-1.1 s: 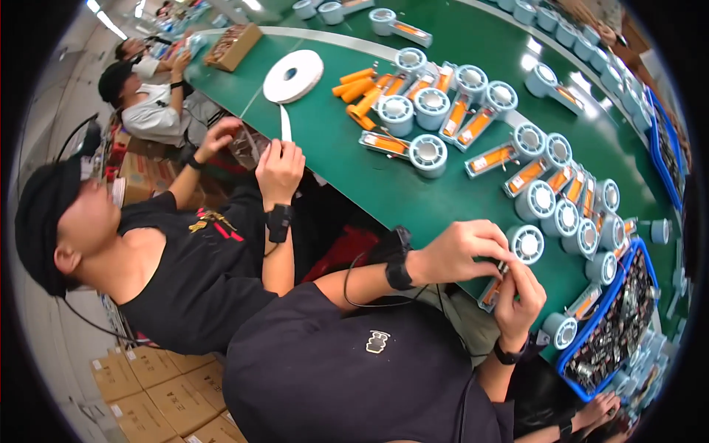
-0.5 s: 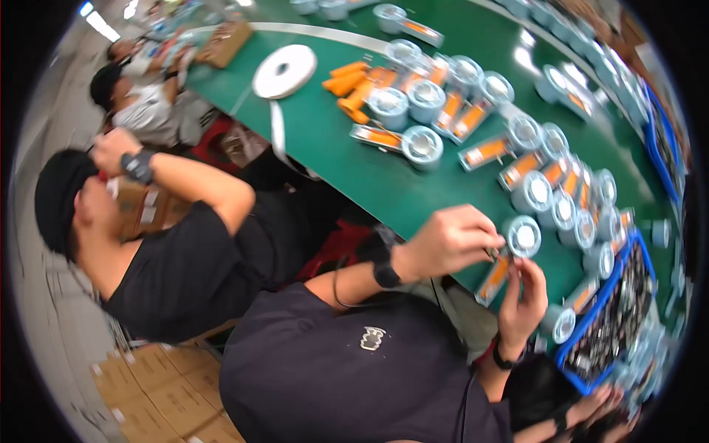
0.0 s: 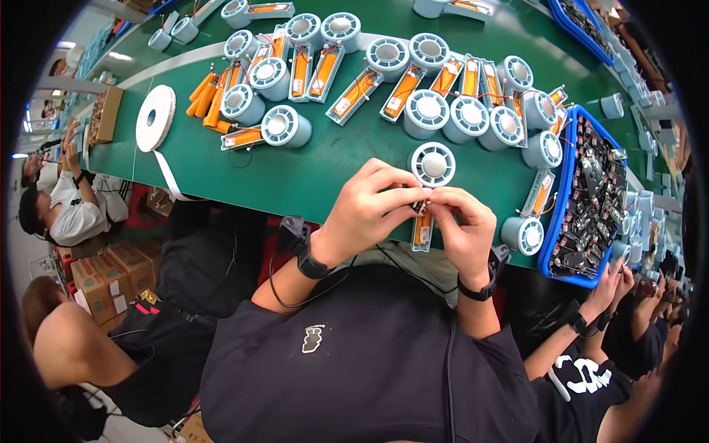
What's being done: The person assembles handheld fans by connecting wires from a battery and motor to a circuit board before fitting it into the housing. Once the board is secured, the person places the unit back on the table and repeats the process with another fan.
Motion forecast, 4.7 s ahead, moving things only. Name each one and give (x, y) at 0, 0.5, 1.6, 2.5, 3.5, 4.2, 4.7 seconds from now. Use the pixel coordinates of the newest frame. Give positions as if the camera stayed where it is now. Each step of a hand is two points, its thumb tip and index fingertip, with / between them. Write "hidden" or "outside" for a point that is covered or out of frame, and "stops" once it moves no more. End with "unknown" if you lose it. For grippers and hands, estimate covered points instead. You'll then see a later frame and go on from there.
light blue handheld fan with orange battery: (429, 186) (427, 180) (434, 179) (435, 182) (433, 212) (462, 199) (430, 152)
small black circuit board: (421, 206) (399, 156) (399, 156) (399, 156) (458, 223) hidden hidden
left hand: (410, 208)/(427, 190) (413, 208)/(425, 189) (424, 209)/(427, 195) (418, 208)/(424, 197) (449, 204)/(454, 193) (463, 197)/(463, 189) (462, 182)/(459, 175)
right hand: (433, 201)/(432, 194) (429, 200)/(430, 188) (439, 198)/(440, 179) (430, 215)/(441, 175) (455, 222)/(458, 211) (463, 191)/(463, 186) (464, 189)/(464, 177)

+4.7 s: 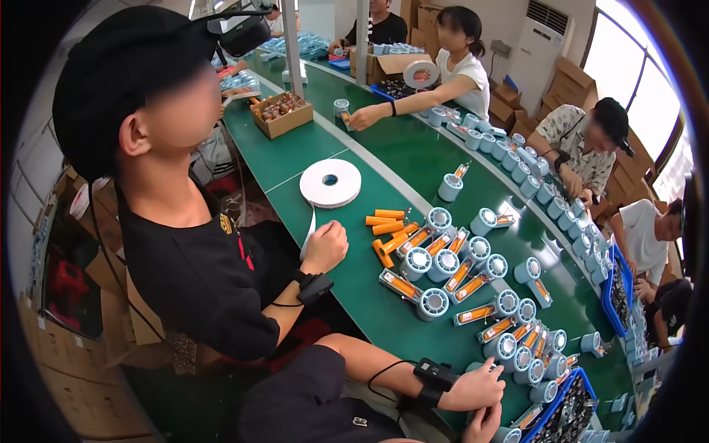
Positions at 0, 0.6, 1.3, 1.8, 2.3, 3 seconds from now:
light blue handheld fan with orange battery: (474, 370) (470, 370) (476, 397) (474, 389) (474, 393) (474, 194)
small black circuit board: hidden hidden (481, 418) (473, 400) (472, 397) hidden
left hand: (481, 396)/(481, 391) (482, 400)/(479, 395) (469, 402)/(473, 395) (462, 393)/(467, 392) (463, 392)/(463, 390) (463, 198)/(459, 193)
right hand: (482, 401)/(484, 394) (478, 405)/(483, 397) (469, 414)/(480, 407) (468, 409)/(477, 398) (472, 409)/(474, 397) (476, 413)/(473, 407)

